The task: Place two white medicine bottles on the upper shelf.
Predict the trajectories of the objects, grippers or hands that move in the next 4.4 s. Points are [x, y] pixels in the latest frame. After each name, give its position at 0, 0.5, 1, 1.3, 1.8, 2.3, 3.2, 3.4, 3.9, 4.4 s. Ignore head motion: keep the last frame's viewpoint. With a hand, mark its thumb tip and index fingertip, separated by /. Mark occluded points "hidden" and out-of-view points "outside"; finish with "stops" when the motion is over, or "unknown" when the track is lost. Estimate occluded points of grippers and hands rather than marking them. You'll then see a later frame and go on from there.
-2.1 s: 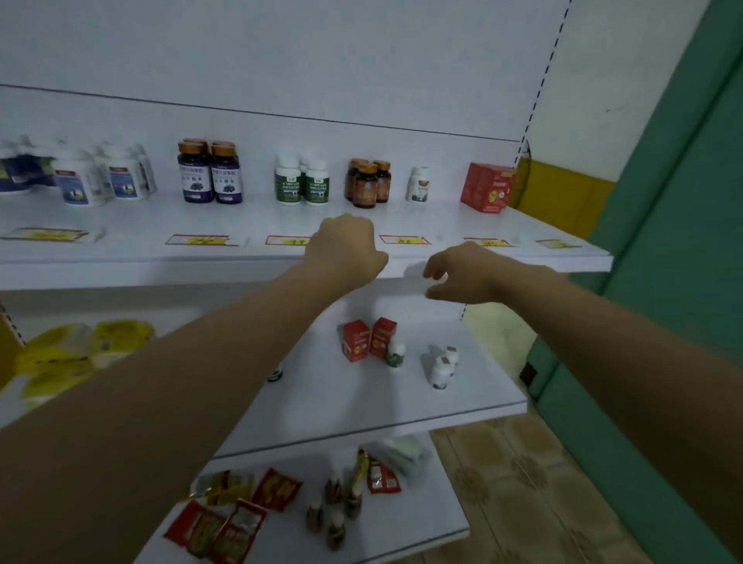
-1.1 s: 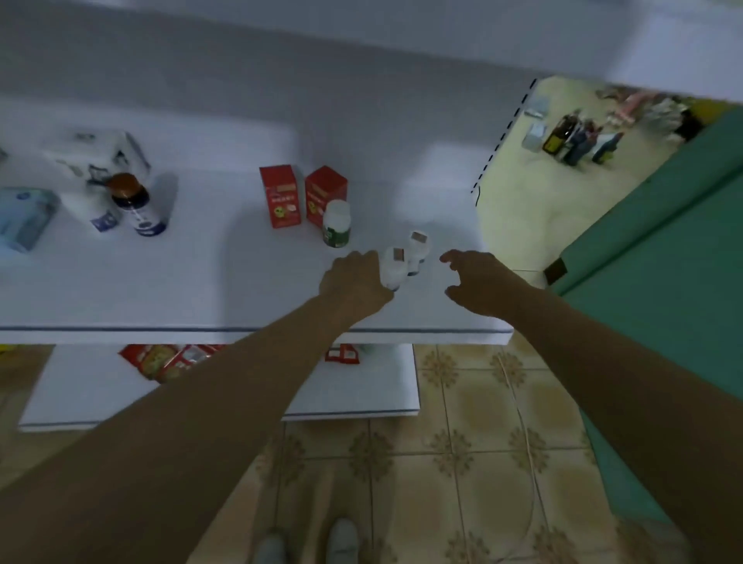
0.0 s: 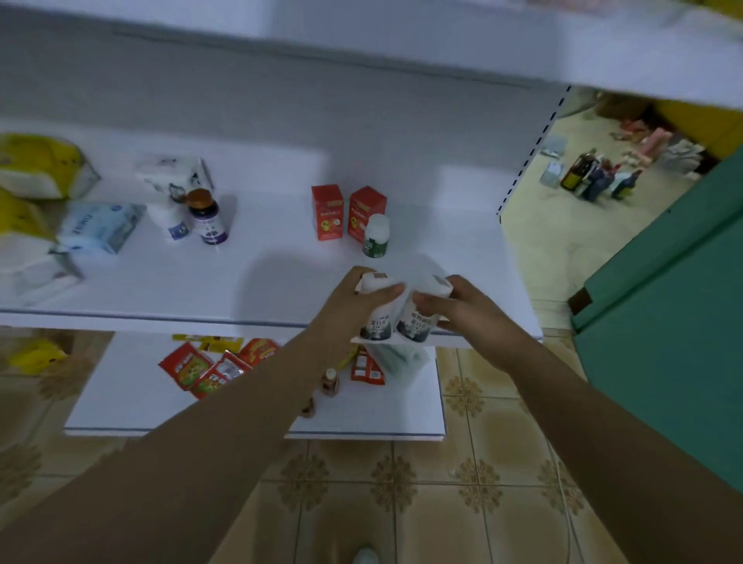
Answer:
small white medicine bottle with dark teal label: [376, 308] outside hidden hidden outside outside outside stops
small white medicine bottle with dark teal label: [421, 309] [473, 1] hidden hidden outside outside outside outside outside outside
left hand: [403, 285]/[390, 279] outside unknown
right hand: [412, 296]/[421, 288] outside unknown

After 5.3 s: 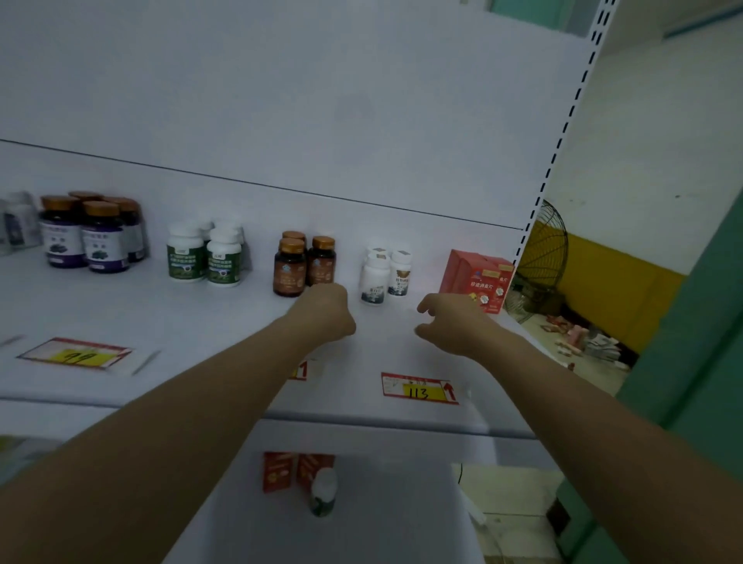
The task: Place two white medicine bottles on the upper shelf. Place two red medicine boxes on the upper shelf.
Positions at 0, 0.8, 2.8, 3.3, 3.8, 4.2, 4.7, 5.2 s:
red medicine box with yellow chick: [277, 471] [277, 471] [269, 473] [225, 517] outside hidden [559, 424] [519, 326]
red medicine box with yellow chick: [312, 467] [312, 467] [300, 449] [274, 509] outside hidden outside [584, 336]
left hand: [349, 321]/[340, 309] outside/[253, 508] [261, 460]/[256, 437] [234, 487]/[232, 466] outside unknown
right hand: [417, 322]/[418, 300] [401, 533]/[396, 476] [303, 444]/[317, 428] [270, 484]/[284, 480] outside unknown

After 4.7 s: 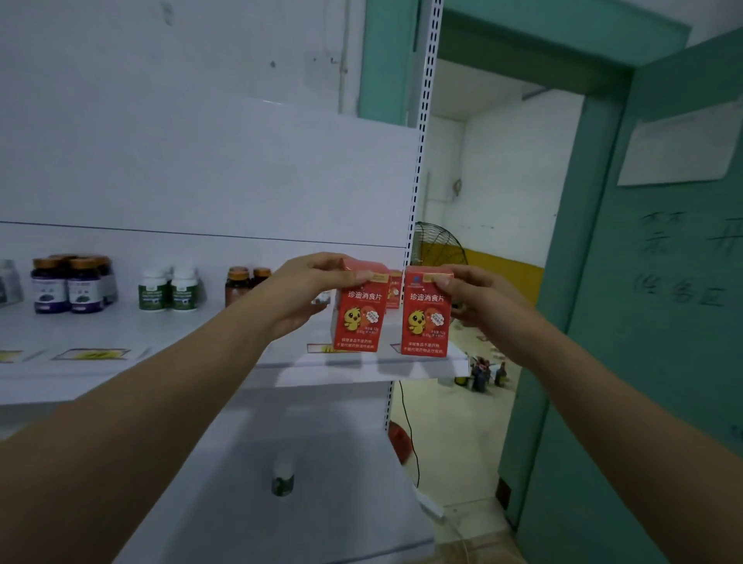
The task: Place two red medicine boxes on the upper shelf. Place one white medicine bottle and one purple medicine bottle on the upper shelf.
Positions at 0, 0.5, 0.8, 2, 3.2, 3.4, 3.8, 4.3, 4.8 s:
red medicine box with yellow chick: [360, 307] [389, 299] [394, 302] [382, 298] stops
red medicine box with yellow chick: [426, 312] [424, 297] [421, 300] [402, 291] [403, 288] [403, 288] [403, 288] [403, 288] hidden
left hand: [368, 272]/[364, 266] [394, 283]/[382, 276] [398, 289]/[389, 282] [390, 303]/[381, 281] [359, 309]/[338, 299] [320, 319]/[300, 304] [234, 352]/[228, 333] [10, 522]/[2, 511] outside/[2, 513]
right hand: [434, 279]/[430, 273] [427, 275]/[426, 274] [421, 285]/[416, 284] [394, 287]/[398, 271] [398, 304]/[403, 308] [366, 312]/[375, 315] [276, 363]/[288, 349] [120, 494]/[146, 462] [64, 523]/[92, 496]

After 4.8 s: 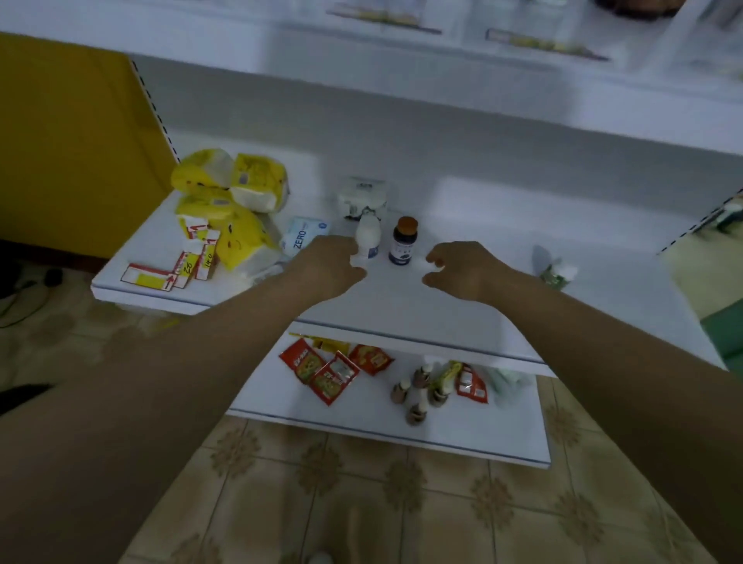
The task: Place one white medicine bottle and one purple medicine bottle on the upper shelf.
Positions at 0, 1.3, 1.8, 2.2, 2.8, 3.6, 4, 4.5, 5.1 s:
white medicine bottle with blue label: [368, 235] [372, 302] [308, 324] outside hidden outside outside outside outside
purple medicine bottle with orange cap: [403, 241] [400, 299] [374, 325] [350, 202] hidden outside outside outside outside
left hand: [367, 265]/[356, 244] [389, 312]/[372, 294] [334, 293]/[336, 272] unknown
right hand: [421, 274]/[427, 252] [391, 300]/[397, 283] [365, 285]/[370, 272] unknown

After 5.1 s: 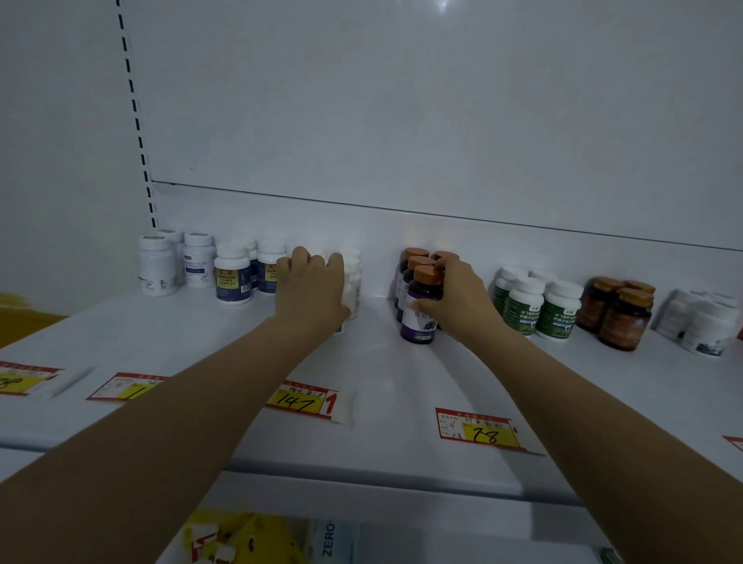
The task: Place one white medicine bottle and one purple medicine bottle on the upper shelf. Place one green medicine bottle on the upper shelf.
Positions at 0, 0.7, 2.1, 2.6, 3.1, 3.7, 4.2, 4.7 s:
white medicine bottle with blue label: [347, 302] [344, 300] [332, 301] stops
green-labelled medicine bottle with white cap: [622, 555] [622, 555] [622, 555] [622, 555] [619, 549] outside outside outside
left hand: [349, 302]/[332, 269] [351, 304]/[328, 264] outside outside outside outside outside outside
right hand: [409, 302]/[433, 258] [427, 311]/[445, 261] outside outside [625, 549]/[620, 518] outside outside outside

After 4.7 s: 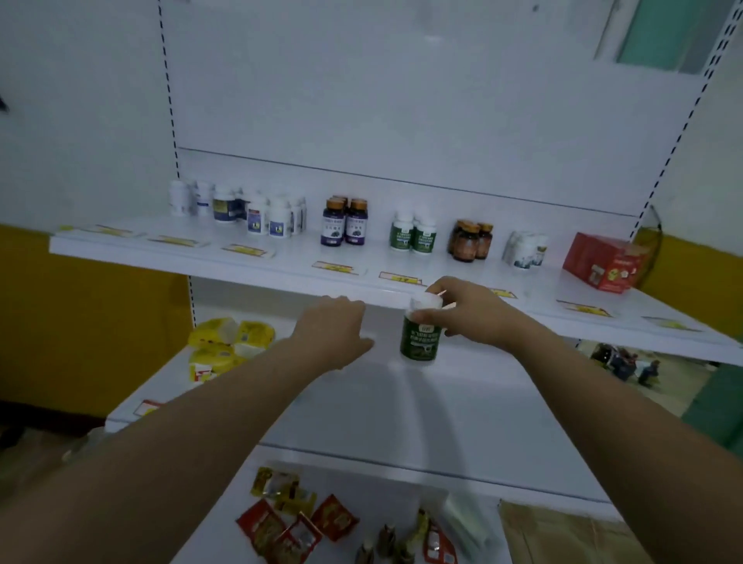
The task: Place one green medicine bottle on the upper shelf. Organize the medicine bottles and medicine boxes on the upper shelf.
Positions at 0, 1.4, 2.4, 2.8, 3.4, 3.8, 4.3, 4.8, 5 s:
green-labelled medicine bottle with white cap: [421, 328] [399, 237] [398, 237] [398, 237] [401, 234] [401, 234] hidden hidden hidden
left hand: [374, 336]/[358, 310] [383, 239]/[374, 230] [389, 229]/[380, 219] [393, 227]/[382, 219] [206, 203]/[199, 193] [112, 197]/[105, 187] [161, 207]/[156, 195] [179, 214]/[186, 199] [179, 215]/[187, 203]
right hand: [409, 312]/[421, 297] [390, 225]/[408, 217] [392, 223]/[407, 215] [396, 222]/[407, 220] [238, 198]/[251, 196] [154, 199]/[174, 202] [175, 199]/[185, 204] [171, 204]/[203, 199] [171, 205]/[201, 198]

